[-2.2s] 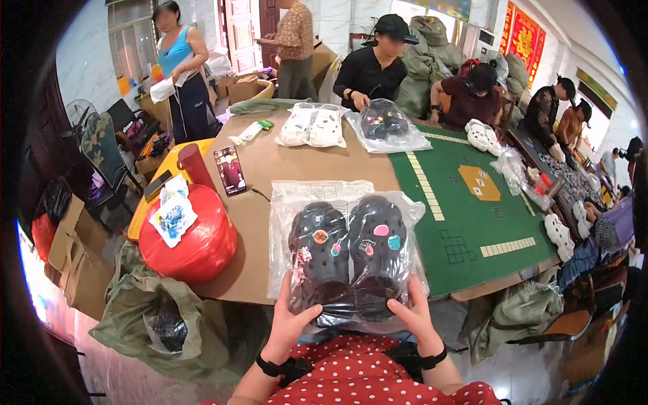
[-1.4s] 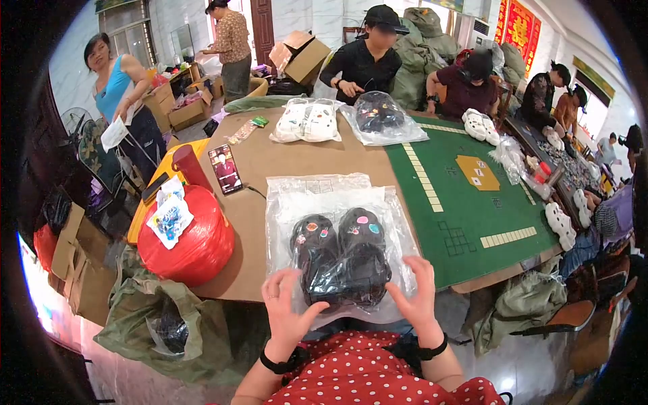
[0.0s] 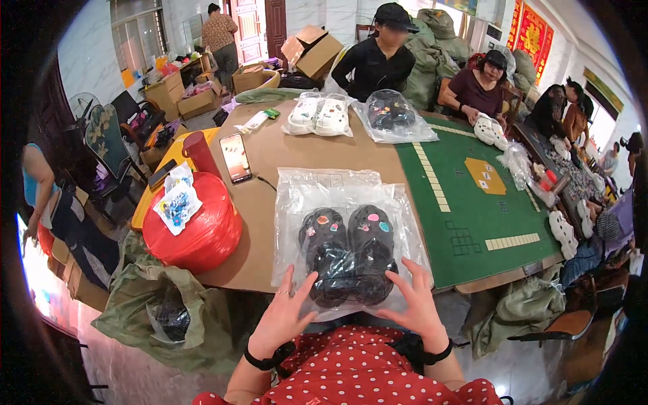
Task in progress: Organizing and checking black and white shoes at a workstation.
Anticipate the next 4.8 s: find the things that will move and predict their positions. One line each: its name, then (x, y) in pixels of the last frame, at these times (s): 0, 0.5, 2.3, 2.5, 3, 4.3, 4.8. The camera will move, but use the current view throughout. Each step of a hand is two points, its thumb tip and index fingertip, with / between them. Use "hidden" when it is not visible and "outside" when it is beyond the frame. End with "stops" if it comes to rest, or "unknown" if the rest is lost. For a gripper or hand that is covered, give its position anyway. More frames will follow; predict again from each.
left hand: (319, 321)/(311, 274) (322, 291)/(305, 277) (321, 294)/(302, 273) (320, 293)/(299, 273) (324, 312)/(291, 270) (295, 297)/(288, 270) (303, 285)/(292, 272)
right hand: (379, 311)/(389, 274) (385, 285)/(395, 262) (398, 295)/(400, 270) (397, 293)/(398, 270) (396, 303)/(411, 267) (383, 275)/(400, 255) (384, 277)/(391, 259)

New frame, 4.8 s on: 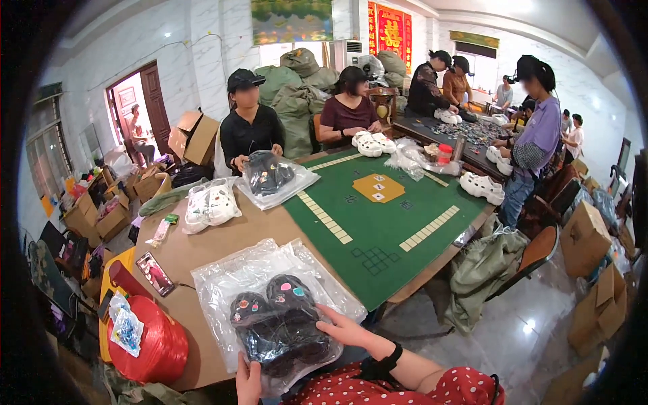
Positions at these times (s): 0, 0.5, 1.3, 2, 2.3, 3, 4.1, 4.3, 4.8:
left hand: (256, 361)/(244, 353) (274, 362)/(246, 341) (258, 353)/(245, 341) (252, 355)/(247, 344) (245, 356)/(251, 347) (248, 356)/(254, 350) (294, 370)/(274, 344) stops
right hand: (317, 325)/(319, 306) (329, 321)/(325, 305) (321, 327)/(322, 305) (315, 324)/(317, 304) (314, 328)/(316, 304) (309, 330)/(317, 297) (337, 345)/(333, 302) (356, 333)/(350, 316) (331, 354)/(320, 324)

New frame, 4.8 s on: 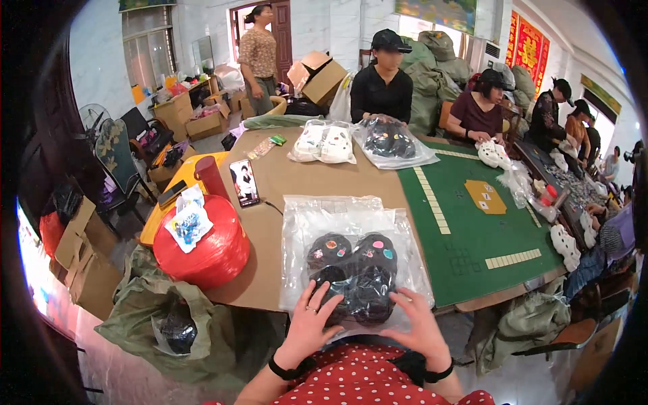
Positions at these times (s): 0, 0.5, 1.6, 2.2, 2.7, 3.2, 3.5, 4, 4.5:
bagged black clogs with star and pink charms: (175, 330) (175, 330) (175, 330) (181, 314) (179, 316) (118, 297) (213, 225) (439, 222) (456, 259)
right hand: (387, 331)/(395, 298) (376, 324)/(386, 302) (385, 322)/(392, 301) (385, 319)/(390, 299) (385, 321)/(390, 300) (383, 321)/(390, 295) (371, 344)/(404, 288) (435, 296)/(479, 264) (487, 266)/(495, 257)

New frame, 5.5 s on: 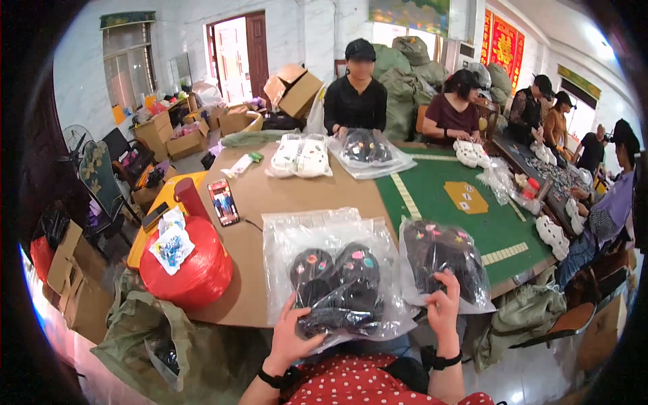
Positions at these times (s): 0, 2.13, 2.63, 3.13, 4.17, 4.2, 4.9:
bagged black clogs with round charms: (338, 290) (309, 293) (308, 291) (309, 291) (310, 291) (311, 291) (319, 288)
left hand: (324, 335)/(308, 309) (275, 323)/(262, 309) (274, 322)/(263, 308) (277, 323)/(264, 308) (263, 308)/(253, 293) (276, 311)/(256, 294) (290, 326)/(274, 292)

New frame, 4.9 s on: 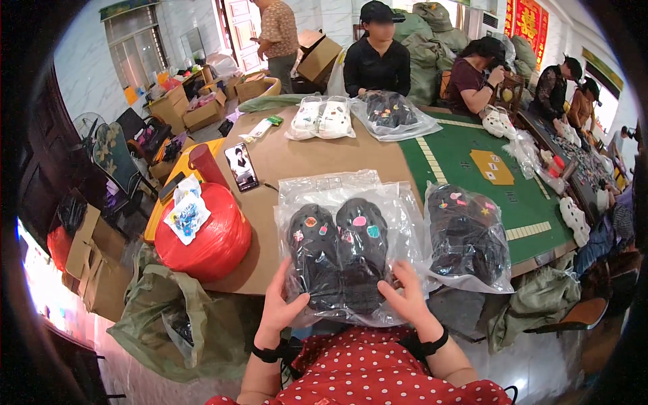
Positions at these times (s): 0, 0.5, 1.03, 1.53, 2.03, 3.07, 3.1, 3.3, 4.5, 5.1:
left hand: (308, 297)/(293, 259) (325, 303)/(288, 255) (311, 318)/(290, 267) (325, 299)/(326, 280) (325, 309)/(328, 302) (332, 300)/(326, 278) (333, 300)/(326, 277) (338, 311)/(328, 273) (284, 313)/(275, 289) (270, 302)/(269, 290)
right hand: (380, 286)/(387, 270) (379, 281)/(398, 246) (406, 296)/(411, 267) (373, 293)/(367, 273) (374, 306)/(371, 299) (372, 295)/(371, 273) (373, 295)/(372, 272) (376, 304)/(383, 267) (398, 304)/(407, 280) (418, 287)/(419, 275)

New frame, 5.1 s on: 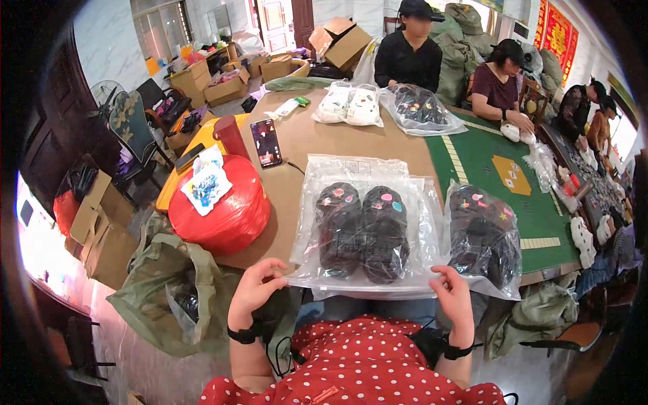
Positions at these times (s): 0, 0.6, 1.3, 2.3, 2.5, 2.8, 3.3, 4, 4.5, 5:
left hand: (284, 281)/(285, 269) (315, 293)/(315, 274) (318, 295)/(317, 291) (310, 294)/(314, 288) (308, 290)/(310, 285) (303, 285)/(306, 279) (306, 287)/(307, 278) (404, 301)/(409, 287) (405, 297)/(405, 290) (342, 295)/(343, 291)
right hand: (432, 283)/(434, 271) (433, 281)/(435, 273) (331, 308)/(333, 293) (363, 304)/(366, 300) (381, 302)/(383, 295) (412, 295)/(414, 290) (427, 295)/(431, 291) (419, 297)/(425, 294) (423, 296)/(427, 292) (430, 287)/(435, 284)

